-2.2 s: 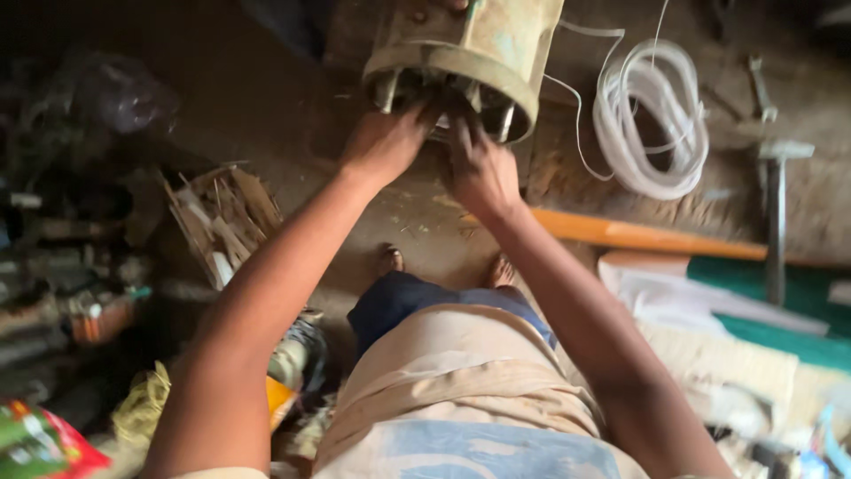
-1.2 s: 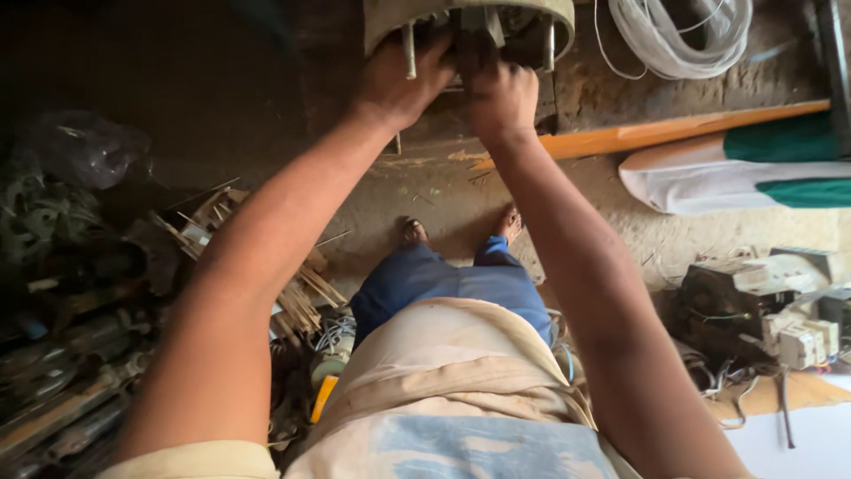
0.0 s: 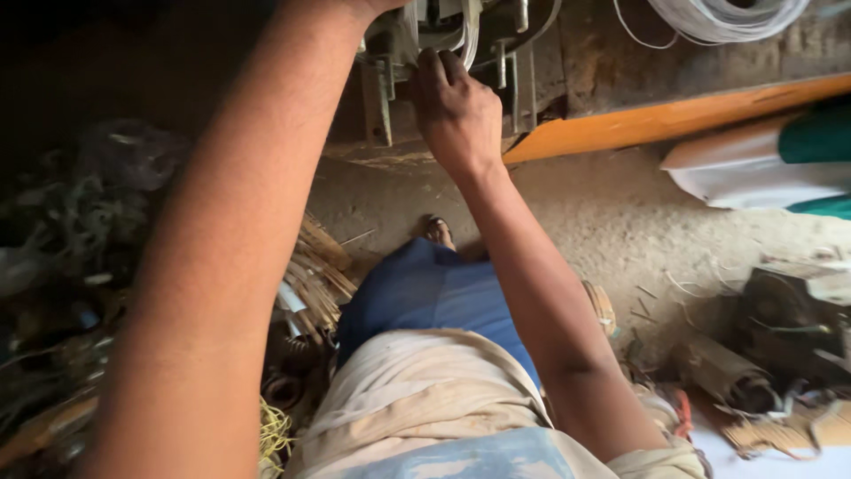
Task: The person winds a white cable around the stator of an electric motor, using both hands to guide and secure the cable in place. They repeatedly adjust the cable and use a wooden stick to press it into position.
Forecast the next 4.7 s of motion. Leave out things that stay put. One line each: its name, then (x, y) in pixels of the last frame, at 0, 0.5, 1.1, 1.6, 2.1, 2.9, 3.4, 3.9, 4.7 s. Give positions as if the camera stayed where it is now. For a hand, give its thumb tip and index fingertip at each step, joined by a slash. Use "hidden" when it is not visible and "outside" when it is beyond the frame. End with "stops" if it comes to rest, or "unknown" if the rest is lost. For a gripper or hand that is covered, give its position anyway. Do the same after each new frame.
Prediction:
white cable winding loops: (449, 43) (462, 10) (463, 16) (455, 20) (453, 46) (435, 42) (464, 29) (458, 47) (447, 73)
right hand: (413, 69)/(421, 51) (465, 95)/(458, 49) (462, 82)/(468, 33) (452, 94)/(460, 50) (425, 100)/(438, 54) (493, 93)/(477, 36) (521, 48)/(499, 35) (517, 80)/(502, 67) (481, 113)/(470, 84)

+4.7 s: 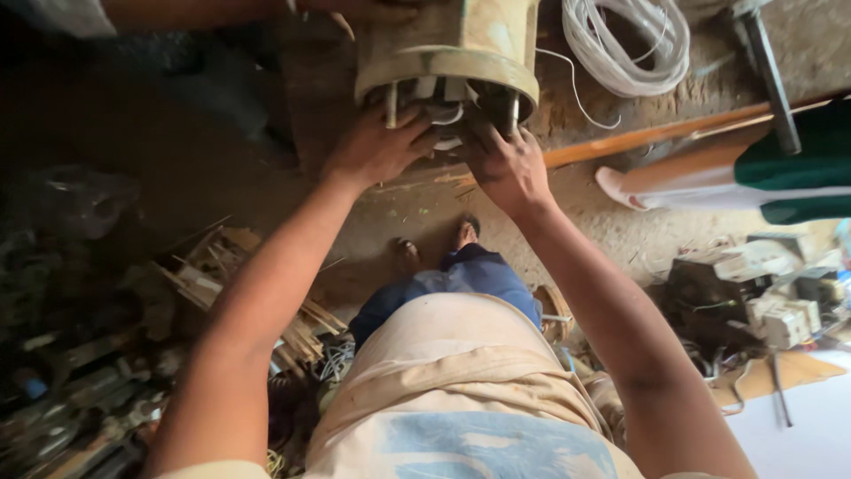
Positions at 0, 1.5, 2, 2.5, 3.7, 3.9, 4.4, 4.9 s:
beige motor stator housing: (448, 43) hidden hidden hidden outside outside stops
white cable winding loops: (448, 126) (437, 128) (441, 121) (454, 125) (516, 78) (516, 78) (501, 73) (496, 75)
right hand: (469, 154)/(459, 131) (386, 146)/(395, 100) (387, 142)/(395, 104) (409, 154)/(402, 112) outside (675, 73)/(643, 65) (614, 187)/(595, 187) (590, 204)/(577, 204)

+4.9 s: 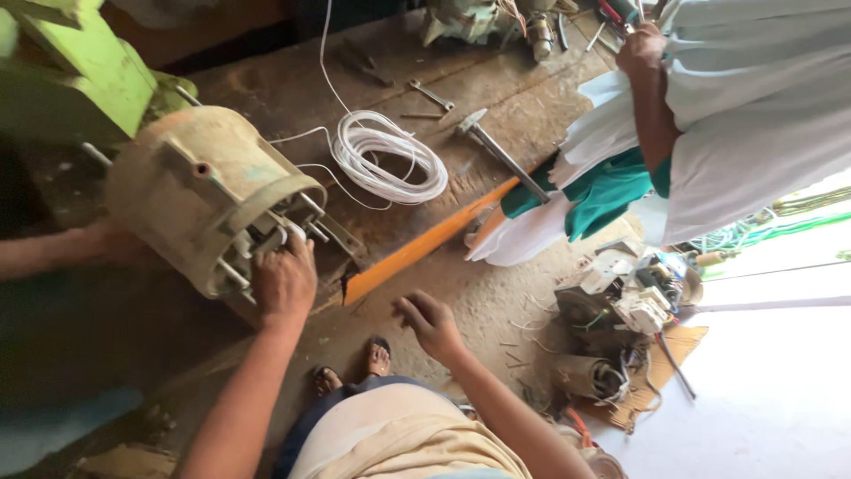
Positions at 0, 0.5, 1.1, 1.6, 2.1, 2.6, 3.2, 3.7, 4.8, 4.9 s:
long wooden stick: hidden hidden hidden outside outside (507, 253) (486, 265) (448, 265) (467, 240) (471, 242)
left hand: (311, 242)/(294, 243) (299, 262)/(291, 248) (301, 256)/(292, 243) (289, 287)/(271, 270) (61, 392)/(42, 410) (408, 304)/(396, 288) (424, 251)/(414, 246) (367, 239)/(351, 249) (385, 222)/(369, 230) (386, 225)/(374, 229)
right hand: (401, 303)/(395, 305) (302, 223)/(318, 215) (290, 223)/(306, 203) (333, 248)/(333, 242) (378, 293)/(374, 293) (461, 286)/(444, 266) (525, 282)/(499, 276) (445, 265)/(434, 278) (448, 232)/(430, 243) (449, 236)/(431, 246)

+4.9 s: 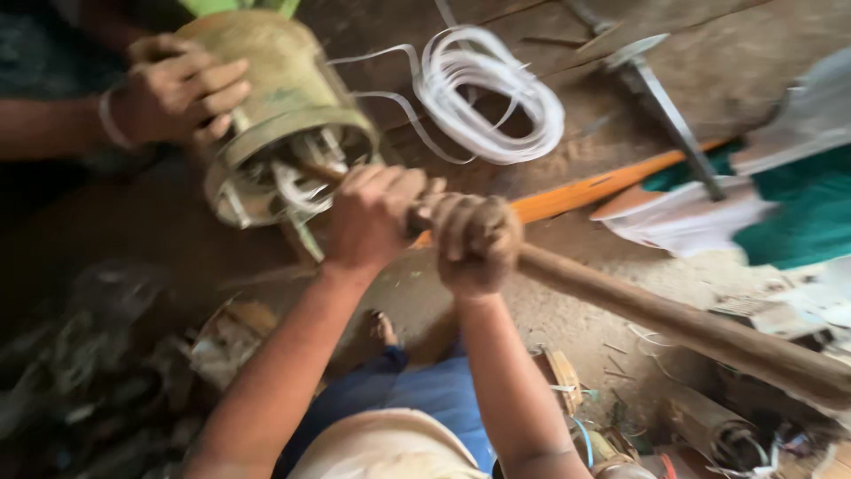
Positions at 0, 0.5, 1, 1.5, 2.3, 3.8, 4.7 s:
long wooden stick: (532, 262) (528, 255) (507, 214) (514, 317) (489, 241) (520, 244) (500, 211)
left hand: (435, 190)/(416, 192) (455, 188)/(436, 205) (442, 157)/(421, 179) (446, 224)/(427, 243) (413, 163)/(390, 190) (443, 181)/(427, 203) (434, 164)/(416, 169)
right hand: (505, 236)/(482, 240) (532, 234)/(507, 246) (497, 179)/(488, 207) (494, 287)/(483, 300) (449, 207)/(449, 234) (495, 220)/(493, 245) (468, 177)/(466, 201)

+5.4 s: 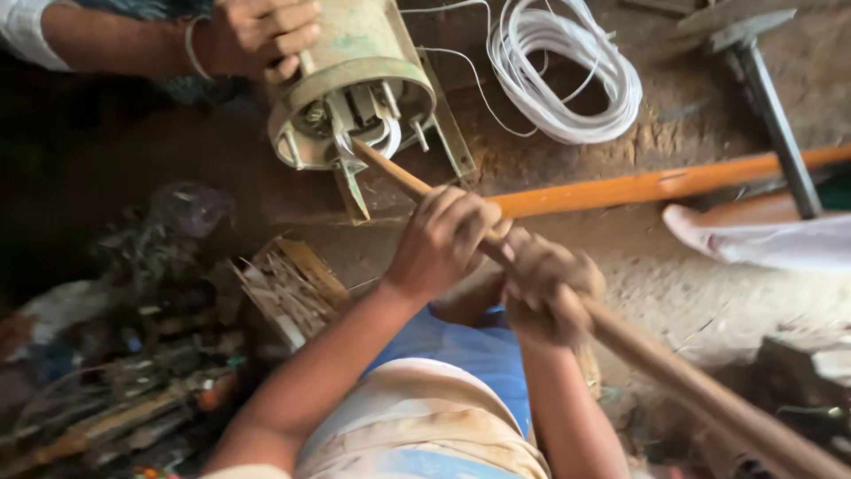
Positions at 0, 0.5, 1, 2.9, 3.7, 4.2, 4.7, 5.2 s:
beige motor stator housing: (346, 69) (346, 69) (346, 69) (330, 67) (343, 51) stops
long wooden stick: (585, 309) (295, 196) (259, 102) hidden (288, 205) stops
white cable winding loops: (370, 142) (370, 142) (370, 142) hidden hidden (423, 100) (414, 97) (412, 84)
left hand: (497, 232)/(490, 217) (339, 317)/(327, 321) (305, 196)/(284, 191) outside (433, 121)/(414, 108) (442, 128)/(431, 114) (457, 127)/(437, 109) (442, 120)/(422, 105)
right hand: (569, 296)/(555, 297) (395, 298)/(396, 258) (468, 164)/(476, 152) (472, 179)/(459, 165) (466, 90)/(433, 96) (456, 93)/(439, 94) (459, 100)/(435, 92) (447, 97)/(420, 88)

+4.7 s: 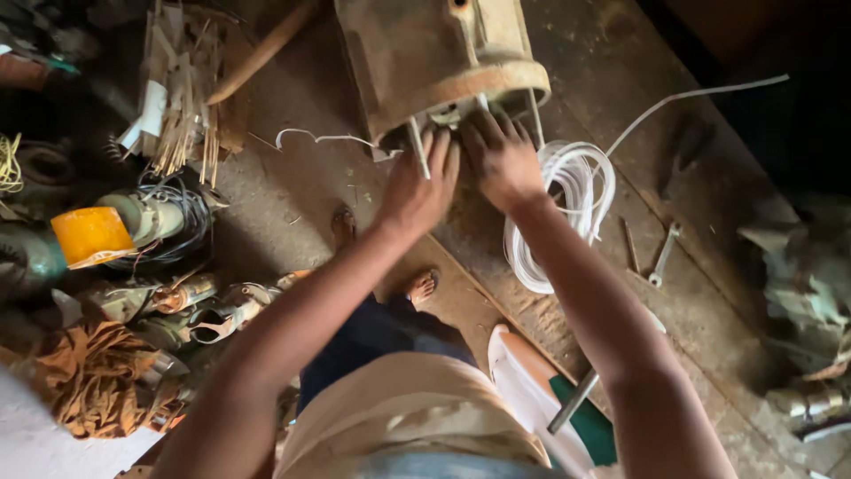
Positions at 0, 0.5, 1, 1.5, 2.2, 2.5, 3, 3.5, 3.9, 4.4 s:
beige motor stator housing: (439, 53) (439, 53) (439, 53) (434, 32) (433, 38) (436, 37) (434, 23) (434, 23) (431, 38) (423, 29)
white cable winding loops: (447, 117) (458, 103) (454, 115) stops
left hand: (449, 165)/(452, 138) (447, 145)/(449, 117) (427, 164)/(437, 135) (445, 143)/(396, 122) (447, 138)/(413, 126) (452, 141)/(403, 129) (295, 164)/(262, 139) (282, 160)/(262, 135) (383, 160)/(355, 115) (411, 148)/(382, 62)
right hand: (472, 152)/(465, 126) (468, 137)/(461, 106) (481, 147)/(496, 131) (475, 125)/(503, 95) (484, 116)/(508, 104) (470, 120)/(513, 113) (495, 216)/(512, 194) (470, 244)/(475, 232) (444, 144)/(459, 139) (433, 157)/(445, 143)

